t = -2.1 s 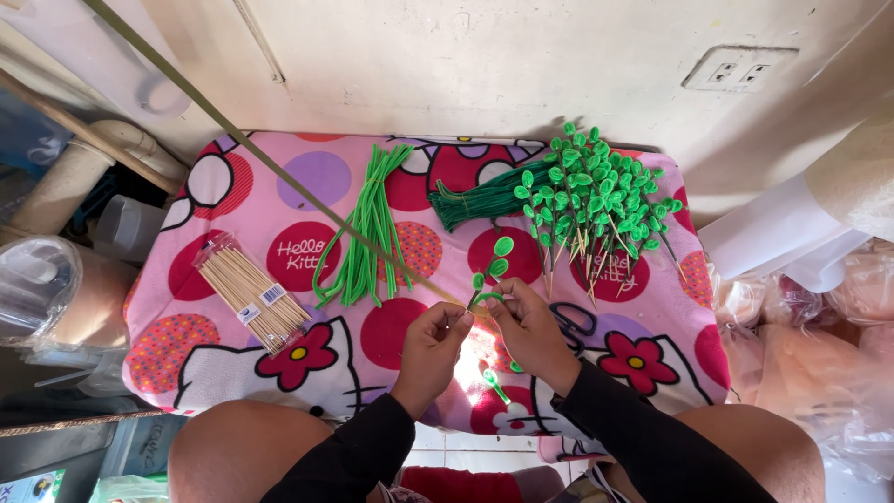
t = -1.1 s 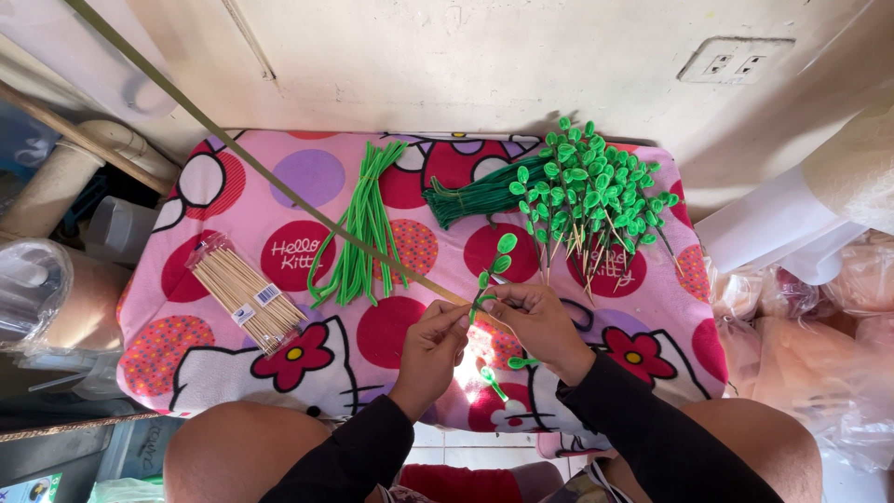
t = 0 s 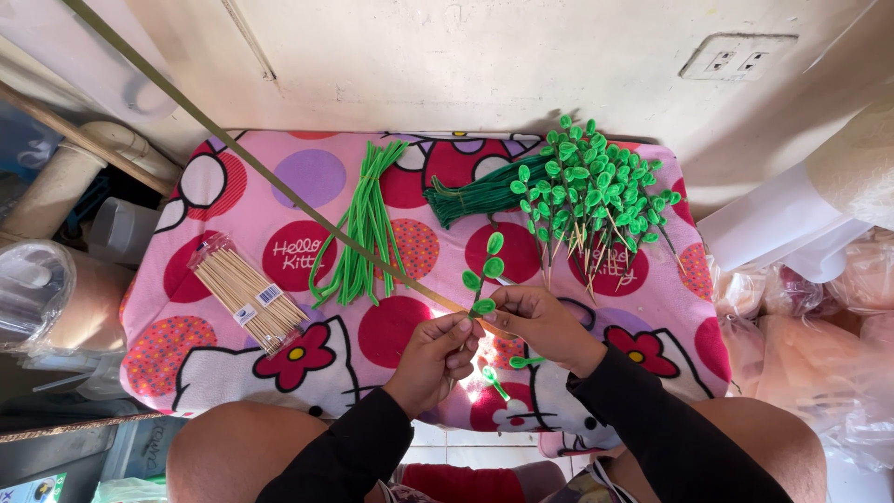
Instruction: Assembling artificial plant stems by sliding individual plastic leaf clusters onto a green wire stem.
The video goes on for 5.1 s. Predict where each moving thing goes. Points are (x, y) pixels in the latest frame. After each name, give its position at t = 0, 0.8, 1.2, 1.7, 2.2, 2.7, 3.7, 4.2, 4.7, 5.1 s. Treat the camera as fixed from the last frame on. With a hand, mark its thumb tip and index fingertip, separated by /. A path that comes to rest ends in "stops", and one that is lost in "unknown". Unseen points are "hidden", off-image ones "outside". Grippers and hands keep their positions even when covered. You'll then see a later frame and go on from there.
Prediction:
leafy artificial stem: (483, 284) (490, 286) (481, 274) (491, 277) (497, 279) (485, 267) (490, 277) (466, 307) (471, 308) (455, 310)
olive green floral tape strip: (274, 180) (276, 173) (269, 166) (264, 169) (260, 172) (261, 170) (272, 153) (267, 152) (272, 149) (262, 152)
left hand: (469, 322)/(481, 332) (479, 326)/(480, 324) (465, 307)/(473, 315) (474, 318)/(481, 322) (475, 318)/(482, 327) (469, 317)/(477, 324) (479, 332)/(489, 324) (482, 334)/(471, 337) (481, 341)/(486, 340) (479, 329)/(478, 328)
right hand: (484, 315)/(482, 317) (484, 309)/(479, 305) (484, 305)/(470, 292) (481, 309)/(472, 317) (478, 310)/(468, 320) (481, 309)/(461, 302) (479, 323)/(491, 338) (471, 343)/(499, 356) (470, 358)/(475, 372) (467, 348)/(496, 361)

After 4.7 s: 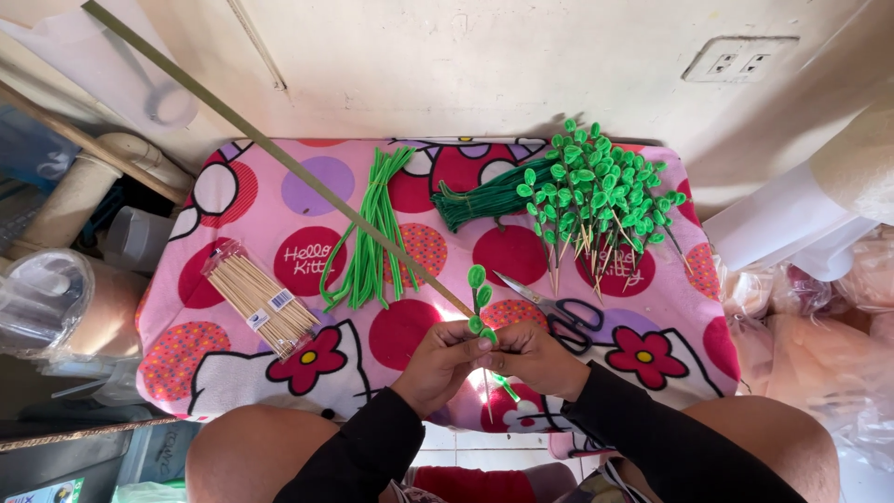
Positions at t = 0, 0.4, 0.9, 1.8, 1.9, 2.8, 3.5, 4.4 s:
leafy artificial stem: (479, 310) (464, 312) (496, 284) (481, 264) (482, 262) (493, 263) (495, 263) (504, 270)
left hand: (489, 342)/(494, 341) (487, 330)/(486, 330) (492, 328)/(490, 319) (470, 313)/(474, 314) (472, 313)/(470, 311) (478, 317)/(485, 331) stops
right hand: (479, 360)/(484, 373) (475, 349)/(505, 362) (485, 323)/(497, 343) (494, 309)/(497, 327) (494, 309)/(497, 327) (492, 309)/(493, 324) stops

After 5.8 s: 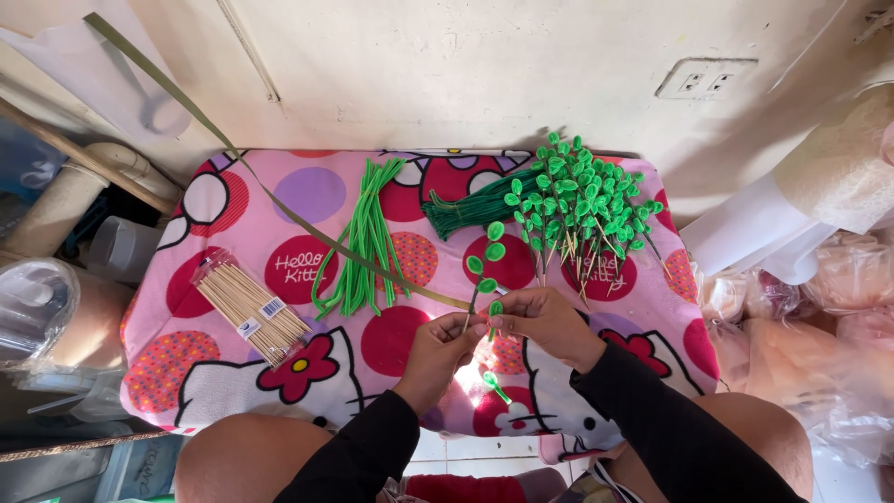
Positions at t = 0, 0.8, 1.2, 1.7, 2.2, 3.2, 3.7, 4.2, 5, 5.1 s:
leafy artificial stem: (479, 279) (479, 287) (480, 284) (510, 293) (485, 279) (491, 284) (491, 286) (491, 286) (507, 290) (508, 290)
olive green floral tape strip: (265, 190) (268, 189) (264, 189) (275, 191) (287, 170) (284, 171) (279, 170) (278, 169) (285, 171) (283, 177)
small green pipe-cleaner leaf: (494, 309) (486, 314) (482, 310) (492, 280) (477, 308) (479, 303) (475, 306) (473, 307) (486, 311) (484, 312)
left hand: (485, 326)/(484, 323) (482, 327)/(477, 341) (481, 327)/(474, 341) (492, 338)/(482, 362) (468, 320)/(475, 321) (476, 326)/(478, 319) (473, 328)/(478, 324) (473, 325)/(477, 329) (486, 334)/(488, 338) (485, 335)/(488, 336)
right hand: (490, 322)/(485, 313) (490, 324)/(487, 326) (486, 318)/(487, 323) (492, 291)/(495, 296) (488, 302)/(489, 313) (482, 311)/(480, 319) (479, 314)/(476, 322) (479, 325)/(478, 328) (486, 325)/(492, 334) (486, 326)/(487, 332)

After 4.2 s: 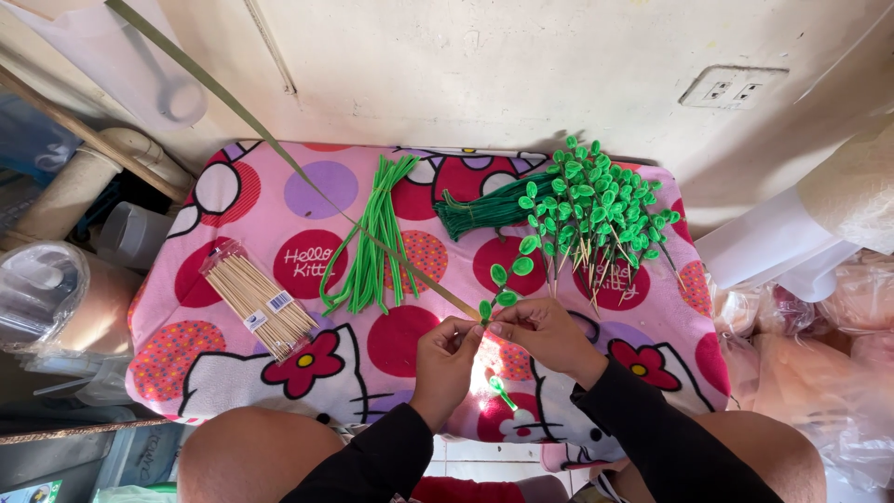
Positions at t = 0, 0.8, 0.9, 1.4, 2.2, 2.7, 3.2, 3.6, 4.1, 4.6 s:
leafy artificial stem: (503, 289) (519, 294) (520, 295) (515, 294) (521, 297) (502, 282) (509, 282) (513, 282) (512, 283) (521, 279)
olive green floral tape strip: (292, 162) (300, 165) (297, 170) (298, 171) (300, 179) (297, 173) (299, 162) (303, 153) (291, 167) (297, 164)
small green pipe-cleaner leaf: (485, 310) (498, 315) (496, 316) (488, 314) (502, 305) (498, 305) (505, 307) (505, 306) (502, 307) (516, 306)
left hand: (482, 328)/(486, 332) (496, 338)/(498, 343) (495, 340)/(498, 341) (491, 337)/(495, 337) (492, 349)/(505, 356) (485, 331)/(490, 330) (489, 332)/(494, 333) (490, 330)/(494, 323) (489, 331)/(499, 325) (499, 338)/(506, 338)
right hand: (489, 328)/(488, 331) (496, 329)/(502, 338) (496, 330)/(497, 336) (493, 327)/(492, 323) (504, 343)/(490, 349) (494, 319)/(480, 325) (497, 319)/(480, 322) (492, 316)/(477, 317) (500, 320)/(474, 309) (497, 323)/(497, 333)

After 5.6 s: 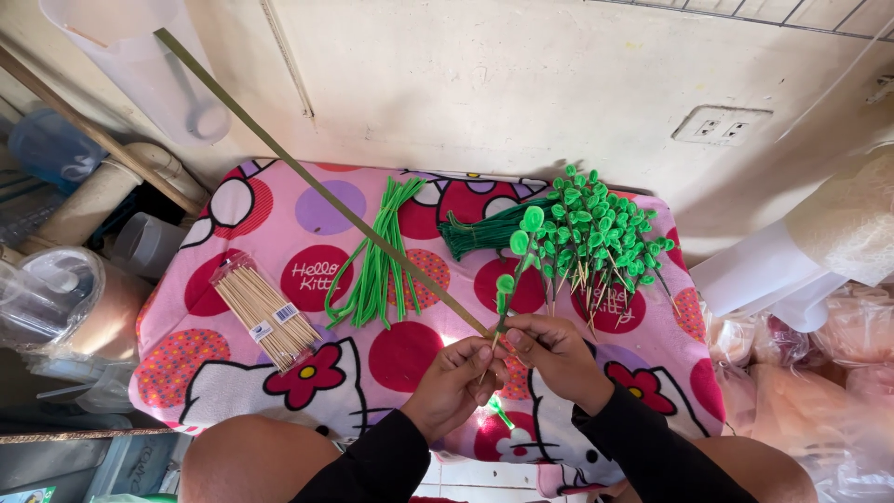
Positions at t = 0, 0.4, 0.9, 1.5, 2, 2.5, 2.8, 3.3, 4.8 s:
leafy artificial stem: (515, 277) (525, 285) (532, 291) (521, 284) (501, 294) (489, 302) (485, 303) (478, 304) (479, 281)
olive green floral tape strip: (319, 187) (324, 179) (313, 180) (328, 172) (322, 165) (319, 170) (321, 175) (308, 178) (322, 169)
small green pipe-cleaner leaf: (504, 285) (512, 309) (520, 300) (511, 285) (511, 326) (485, 338) (483, 335) (474, 333) (470, 287)
left hand: (489, 351)/(503, 354) (507, 367)/(506, 357) (501, 354)/(511, 366) (507, 358)/(513, 363) (491, 343)/(491, 336) (493, 352)/(489, 337) (491, 346)/(485, 338) (485, 338)/(479, 348) (470, 329)/(471, 326)
right hand: (510, 334)/(492, 332) (507, 334)/(502, 340) (510, 330)/(501, 343) (504, 337)/(495, 348) (494, 351)/(511, 366) (493, 363)/(492, 388) (490, 359)/(487, 382) (480, 356)/(489, 376) (502, 330)/(501, 297)

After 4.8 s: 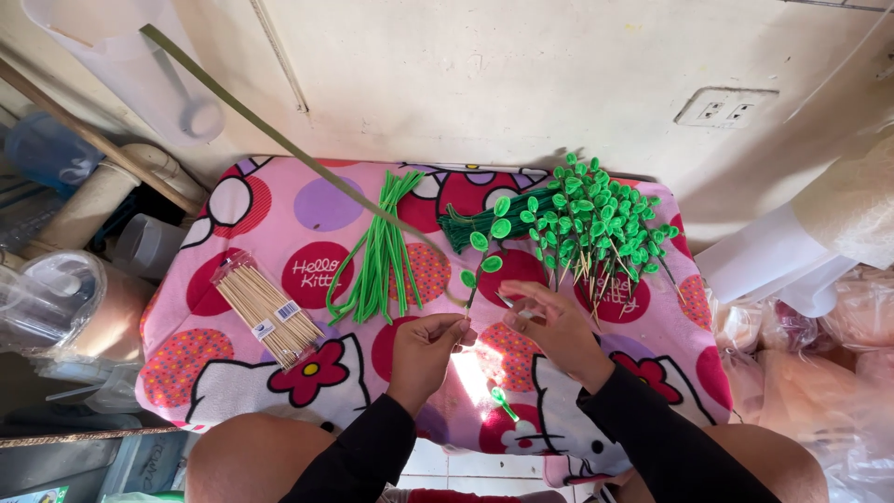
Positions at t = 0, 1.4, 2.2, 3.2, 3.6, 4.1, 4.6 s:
leafy artificial stem: (478, 274) (497, 294) (506, 286) (497, 280) (501, 281) (502, 279) (489, 275)
olive green floral tape strip: (314, 165) (292, 181) (293, 190) (312, 167) (317, 170) (313, 169) (311, 166)
small green pipe-cleaner leaf: (468, 279) (483, 298) hidden (488, 273) stops
small green pipe-cleaner leaf: (500, 398) (501, 331) (506, 293) (496, 298) (504, 298) (503, 299) (485, 298)
left hand: (469, 322)/(470, 319) (493, 337)/(496, 339) (483, 334)/(502, 342) (478, 329)/(482, 333) (484, 336)/(501, 340) (483, 334)/(493, 350) (490, 340)/(502, 332)
right hand: (502, 322)/(500, 289) (504, 326)/(498, 324) (514, 299)/(507, 304) (494, 312)/(487, 323) stops

